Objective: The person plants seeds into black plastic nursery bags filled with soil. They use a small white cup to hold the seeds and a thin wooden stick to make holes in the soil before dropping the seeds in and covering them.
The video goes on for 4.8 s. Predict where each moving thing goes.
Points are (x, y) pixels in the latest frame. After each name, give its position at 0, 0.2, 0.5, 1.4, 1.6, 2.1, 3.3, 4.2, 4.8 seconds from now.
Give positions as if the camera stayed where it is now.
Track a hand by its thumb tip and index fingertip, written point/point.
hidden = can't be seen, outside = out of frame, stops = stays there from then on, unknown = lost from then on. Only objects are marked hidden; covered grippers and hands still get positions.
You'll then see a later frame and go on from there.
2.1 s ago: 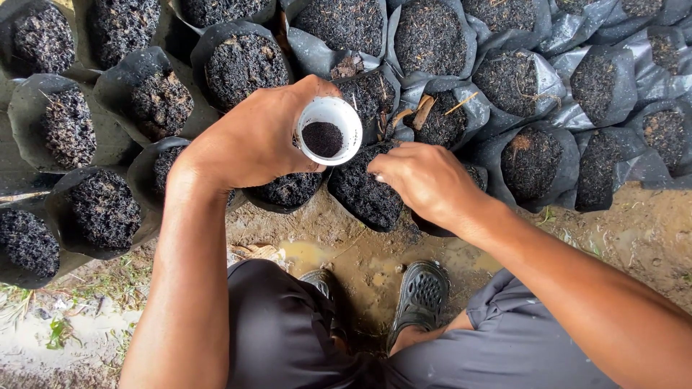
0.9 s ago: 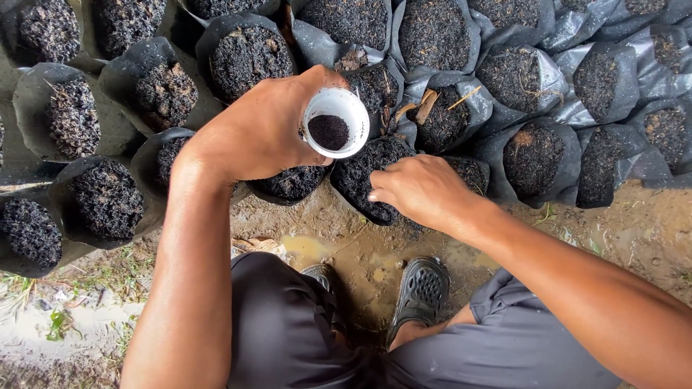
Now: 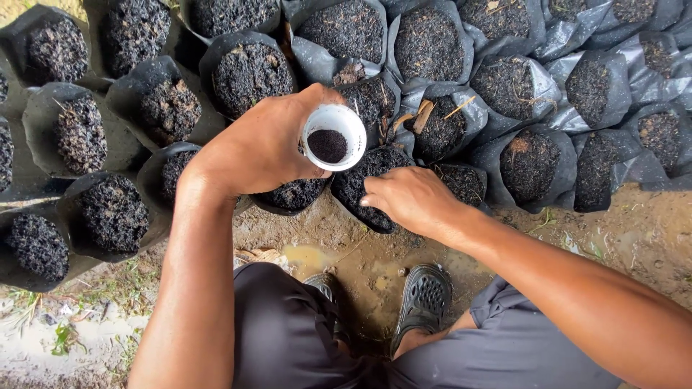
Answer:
small white plastic seed cup: (334, 138) (334, 138) (336, 139) (337, 138) (335, 139) (333, 139) (347, 151) (355, 187) (375, 164)
left hand: (325, 171)/(341, 117) (329, 171)/(345, 115) (331, 171)/(347, 115) (330, 170)/(344, 117) (329, 173)/(343, 116) (326, 175)/(340, 117) (343, 185)/(350, 125) (351, 207)/(359, 161) (385, 171)/(383, 125)
right hand: (364, 205)/(386, 203) (382, 195)/(389, 195) (404, 180)/(400, 192) (399, 197)/(393, 210) (398, 197)/(385, 209) (374, 190)/(376, 197) (420, 174)/(402, 169) (406, 186)/(394, 181) (402, 176)/(402, 176)

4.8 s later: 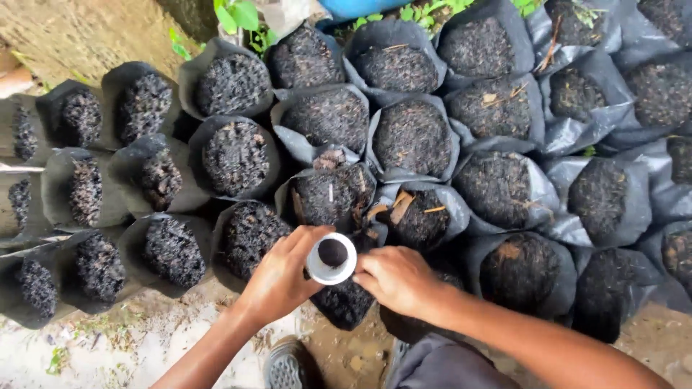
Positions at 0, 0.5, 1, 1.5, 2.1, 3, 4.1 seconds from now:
small white plastic seed cup: (331, 258) (350, 258) (339, 166) (308, 103) (296, 101) stops
black plastic nursery bag of soil: (329, 199) (329, 199) (329, 199) (329, 199) (329, 199) (322, 199) (313, 197)
left hand: (330, 277)/(332, 230) (346, 277)/(351, 224) (333, 185)/(334, 123) (302, 125)/(295, 68) (291, 130)/(276, 65) (317, 238)/(319, 236) (312, 232)/(310, 236)
right hand: (355, 278)/(358, 276) (378, 269)/(378, 265) (350, 154)/(345, 152) (312, 85)/(310, 87) (381, 146)/(370, 128) (369, 219)/(368, 220) (362, 197)/(361, 196)

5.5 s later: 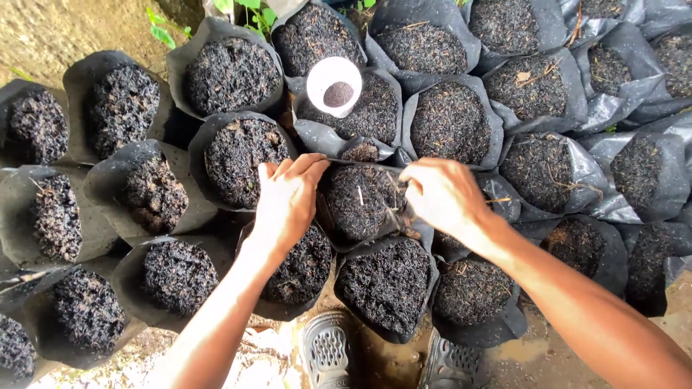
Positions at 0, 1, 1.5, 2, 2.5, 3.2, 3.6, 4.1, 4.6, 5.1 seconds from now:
clump of dry root debris: (402, 224) (402, 224) (391, 217) (389, 236) (276, 294) (182, 388) hidden hidden hidden hidden
left hand: (309, 181)/(327, 168) (372, 254)/(387, 242) (371, 254)/(385, 247) (373, 257)/(384, 255) (280, 316)/(251, 295) outside (294, 321)/(302, 312) (370, 275)/(369, 249) (353, 246)/(361, 251) (325, 182)/(335, 174)
right hand: (418, 185)/(404, 188) (422, 207)/(410, 202) (398, 220)/(390, 209) (397, 229)/(390, 230) (279, 303)/(273, 294) (224, 384)/(210, 374) (330, 303)/(326, 299) (404, 246)/(404, 236) (404, 235)/(405, 238) (427, 186)/(427, 188)

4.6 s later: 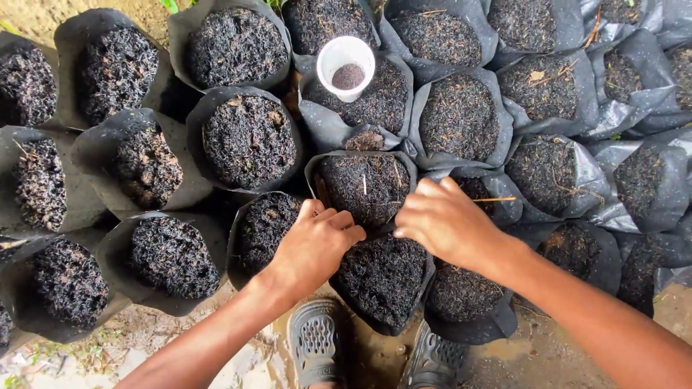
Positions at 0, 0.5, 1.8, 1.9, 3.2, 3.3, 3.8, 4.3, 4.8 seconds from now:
small pale twig: hidden hidden hidden hidden (381, 200) (381, 200) (388, 195) (403, 195) (423, 195)
black plastic nursery bag of soil: (361, 189) (370, 192) (361, 192) (351, 198) (373, 196) (374, 193) (379, 197) (385, 204) (389, 201)
left hand: (348, 235)/(355, 241) (323, 167)/(335, 160) (347, 235)/(350, 234) (325, 224)/(325, 219) (351, 189)/(352, 188) (359, 184)/(361, 186) (373, 177)/(372, 184) (406, 174)/(400, 181) (400, 183)/(402, 186)
right hand: (400, 227)/(401, 230) (426, 180)/(427, 182) (380, 218)/(378, 218) (361, 201)/(357, 200) (412, 193)/(416, 182) (422, 204)/(430, 194) (428, 185)/(431, 190) (436, 182)/(435, 187) (436, 183)/(436, 190)

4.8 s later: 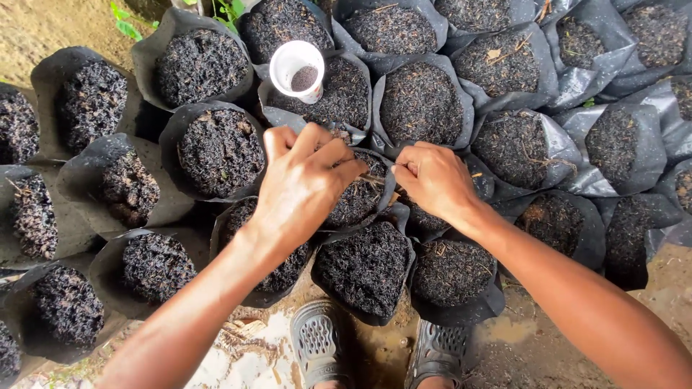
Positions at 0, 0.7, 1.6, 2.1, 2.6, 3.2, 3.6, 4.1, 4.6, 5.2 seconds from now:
thin wooden stick: (437, 178) (437, 178) hidden hidden (455, 182) (452, 156) (366, 172) (367, 149) (333, 151) (316, 160)
small pale twig: (365, 178) (157, 295) outside hidden hidden hidden hidden hidden hidden hidden
black plastic nursery bag of soil: (355, 192) (335, 185) (335, 185) (335, 185) (335, 185) (337, 184) (338, 188) (337, 187) (330, 188) (323, 194)
left hand: (351, 171)/(353, 174) (170, 291)/(178, 280) outside (229, 293)/(246, 282) (351, 202)/(361, 198) (370, 228)/(375, 224) (315, 178)/(325, 174) (311, 153)/(318, 150) (293, 160)/(312, 151) (285, 169)/(308, 155)
right hand: (398, 169)/(400, 176) (381, 167)/(388, 168) (426, 141)/(437, 143) (408, 173)/(409, 168) (480, 175)/(473, 165) (455, 152)/(447, 154) (367, 171)/(362, 167) (362, 155)/(356, 153) (335, 154)/(330, 150) (322, 160)/(317, 157)

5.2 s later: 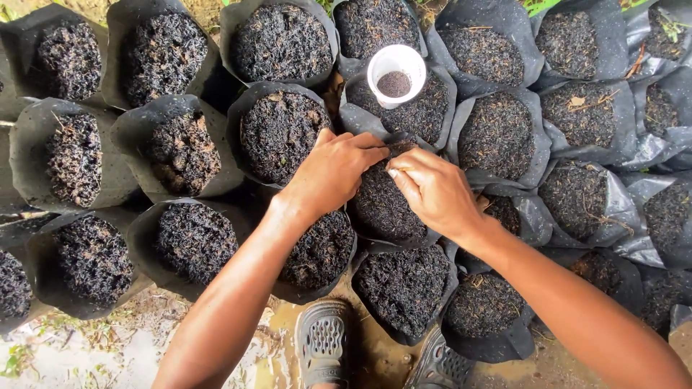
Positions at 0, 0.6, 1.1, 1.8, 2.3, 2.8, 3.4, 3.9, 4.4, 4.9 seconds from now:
thin wooden stick: (394, 170) (383, 179) (394, 174) (396, 201) (413, 217) (400, 236) (434, 226) (453, 222) (466, 222) (485, 202)
black plastic nursery bag of soil: (386, 204) (382, 206) (385, 205) (389, 196) (398, 197) stops
left hand: (354, 170)/(381, 161) (352, 183)/(372, 166) (344, 180)/(372, 160) (345, 183)/(372, 158) (359, 251)/(366, 250) (358, 249)/(368, 247) (376, 250)/(392, 245) (392, 257)/(405, 255) (420, 249)/(433, 244) (424, 247)/(434, 244)
right hand: (397, 171)/(390, 166) (385, 178)/(377, 172) (391, 182)/(385, 175) (401, 205)/(394, 196) (414, 219)/(401, 213) (402, 235)/(390, 230) (432, 232)/(420, 225) (456, 229)/(443, 224) (470, 224)/(457, 220) (484, 204)/(471, 199)

